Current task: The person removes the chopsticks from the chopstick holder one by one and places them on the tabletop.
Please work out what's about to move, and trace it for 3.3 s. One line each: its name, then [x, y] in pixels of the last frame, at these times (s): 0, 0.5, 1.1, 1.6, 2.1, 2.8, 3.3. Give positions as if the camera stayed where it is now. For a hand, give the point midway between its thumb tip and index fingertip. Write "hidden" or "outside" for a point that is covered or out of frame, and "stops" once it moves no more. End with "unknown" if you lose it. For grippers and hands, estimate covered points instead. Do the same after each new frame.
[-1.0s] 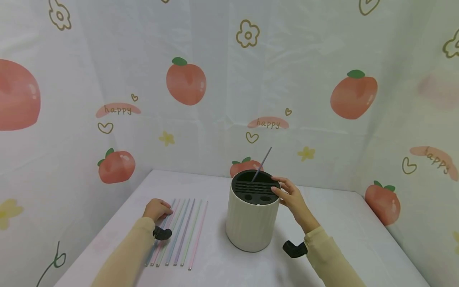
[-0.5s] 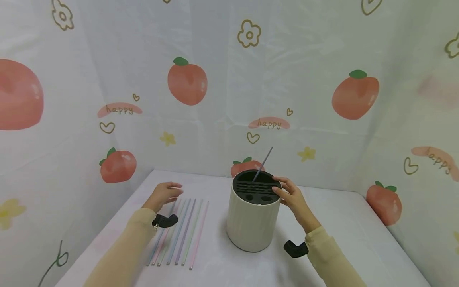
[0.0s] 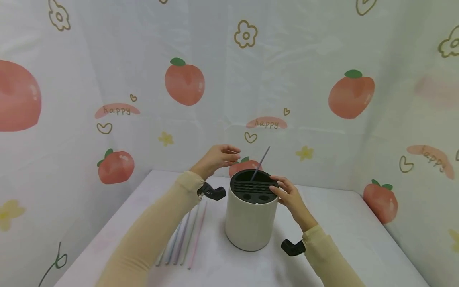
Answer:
purple chopstick: [260, 164] [260, 164] [258, 162] [216, 133] [166, 182] [152, 227] [156, 228]
left hand: [237, 155] [260, 159] [260, 158] [206, 106] [170, 159] [158, 210] [161, 213]

